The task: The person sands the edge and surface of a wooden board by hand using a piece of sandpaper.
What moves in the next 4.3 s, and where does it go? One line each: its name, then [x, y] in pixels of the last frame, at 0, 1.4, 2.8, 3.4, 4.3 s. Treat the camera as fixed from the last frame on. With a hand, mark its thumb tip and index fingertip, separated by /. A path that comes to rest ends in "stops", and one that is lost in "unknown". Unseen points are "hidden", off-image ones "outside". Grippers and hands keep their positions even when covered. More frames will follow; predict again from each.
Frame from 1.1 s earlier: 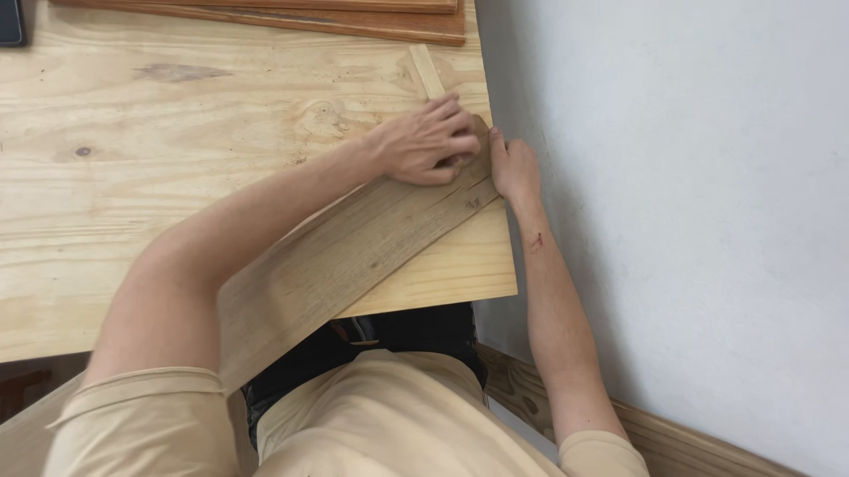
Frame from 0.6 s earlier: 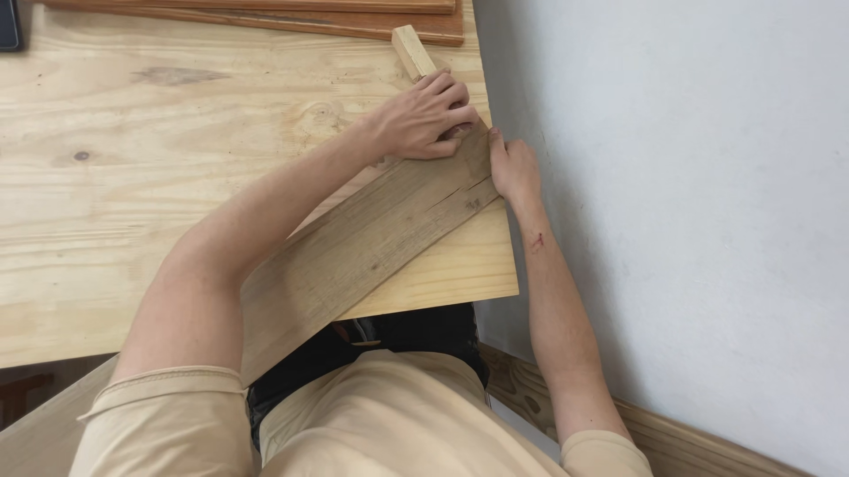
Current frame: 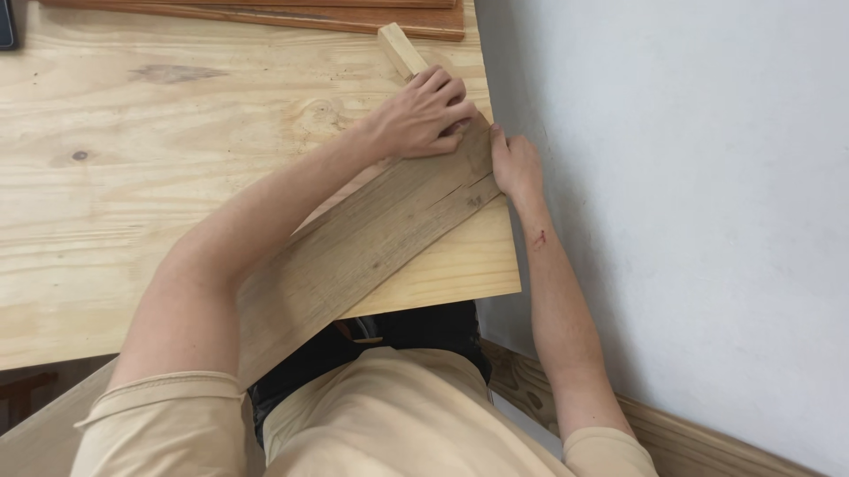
pale wooden sanding block with sandpaper: [418, 72] [398, 121] [348, 109] [376, 134] [352, 124]
left hand: [463, 139]/[463, 121] [449, 184]/[452, 168] [418, 154]/[412, 130] [442, 198]/[440, 174] [420, 177]/[418, 159]

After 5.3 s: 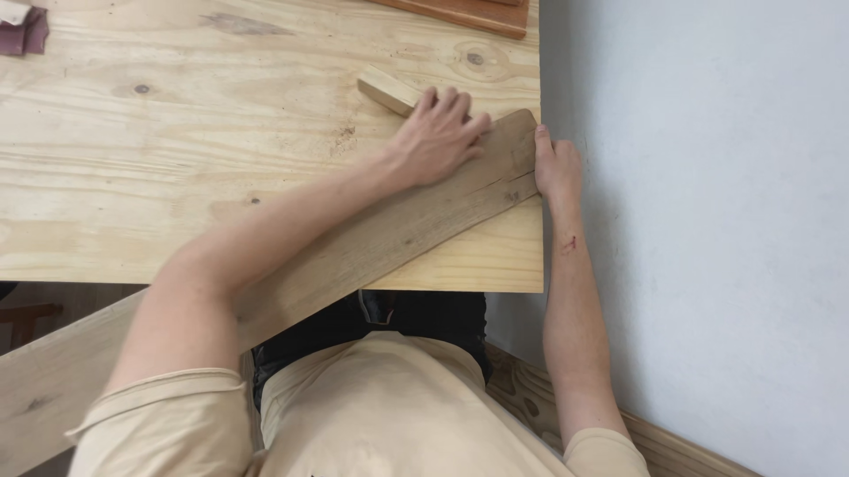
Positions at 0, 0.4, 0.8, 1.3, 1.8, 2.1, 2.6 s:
pale wooden sanding block with sandpaper: [406, 105] [391, 106] [411, 110] [404, 115] [399, 154] [394, 122] [389, 138]
left hand: [483, 159]/[476, 127] [470, 149]/[461, 118] [484, 157]/[485, 125] [481, 173]/[480, 145] [475, 214]/[478, 182] [477, 173]/[471, 148] [467, 188]/[465, 158]
right hand: [542, 124]/[543, 168] [540, 125]/[536, 167] [540, 124]/[537, 168] [540, 124]/[536, 167] [541, 124]/[538, 168] [537, 122]/[537, 171] [522, 124]/[535, 169]

